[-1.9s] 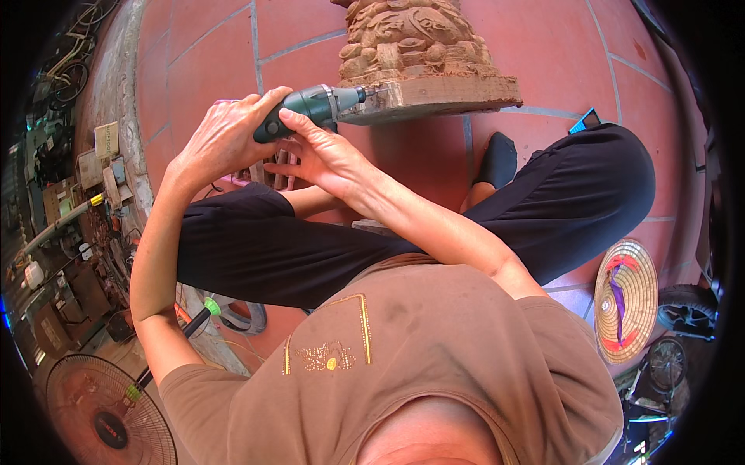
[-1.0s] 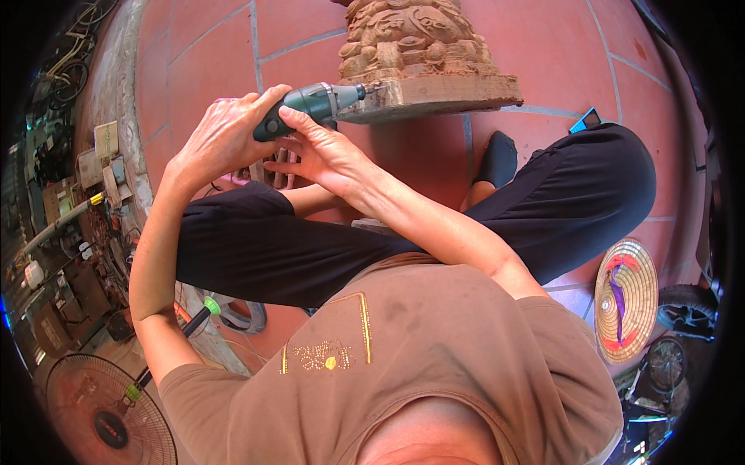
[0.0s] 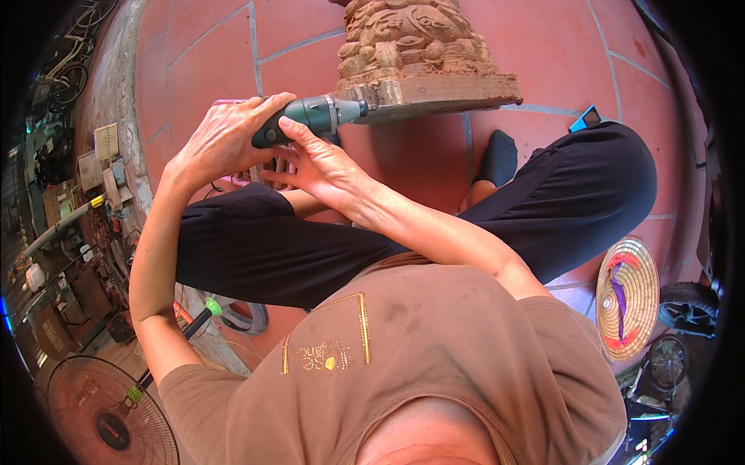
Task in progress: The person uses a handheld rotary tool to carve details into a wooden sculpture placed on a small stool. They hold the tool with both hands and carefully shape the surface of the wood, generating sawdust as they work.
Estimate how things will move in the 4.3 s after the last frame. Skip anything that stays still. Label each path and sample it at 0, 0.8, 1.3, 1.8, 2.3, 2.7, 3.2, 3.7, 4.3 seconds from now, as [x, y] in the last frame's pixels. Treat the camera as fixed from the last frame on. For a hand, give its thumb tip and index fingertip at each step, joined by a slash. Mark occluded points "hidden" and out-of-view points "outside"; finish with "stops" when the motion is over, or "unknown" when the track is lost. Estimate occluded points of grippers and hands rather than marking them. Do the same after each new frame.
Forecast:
green handheld rotary tool: [306, 117] [305, 103] [305, 109] [305, 105] [307, 110] [307, 116] [303, 102] [319, 101] [332, 104]
left hand: [271, 148]/[287, 94] [268, 136]/[282, 82] [268, 142]/[282, 89] [267, 139]/[281, 87] [273, 144]/[284, 90] [272, 150]/[285, 98] [261, 139]/[272, 91] [273, 134]/[281, 95] [286, 133]/[298, 92]
right hand: [284, 123]/[275, 123] [284, 109]/[275, 108] [283, 117]/[274, 116] [282, 112]/[274, 113] [284, 118]/[274, 117] [285, 121]/[277, 121] [274, 110]/[274, 108] [291, 108]/[288, 106] [304, 106]/[300, 106]

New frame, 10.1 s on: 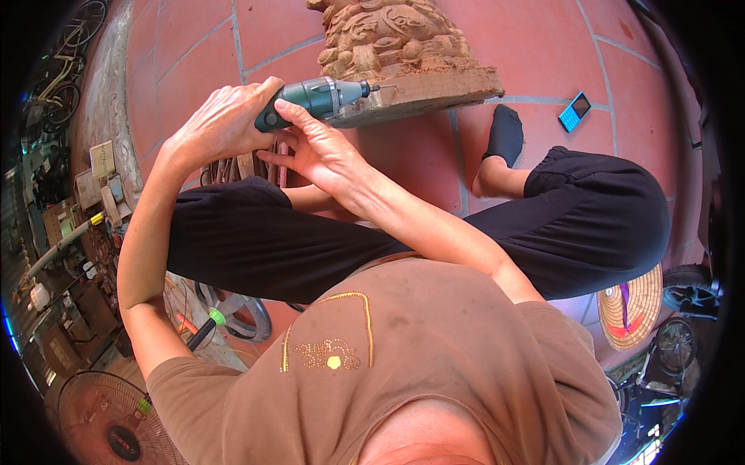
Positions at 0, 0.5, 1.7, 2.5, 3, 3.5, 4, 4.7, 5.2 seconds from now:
green handheld rotary tool: [309, 100] [309, 99] [311, 107] [309, 102] [308, 95] [310, 104] [311, 113] stops
left hand: [265, 132]/[275, 93] [271, 127]/[273, 92] [272, 134]/[272, 101] [266, 134]/[276, 94] [269, 126]/[271, 89] [272, 134]/[274, 99] [272, 145]/[279, 102] stops

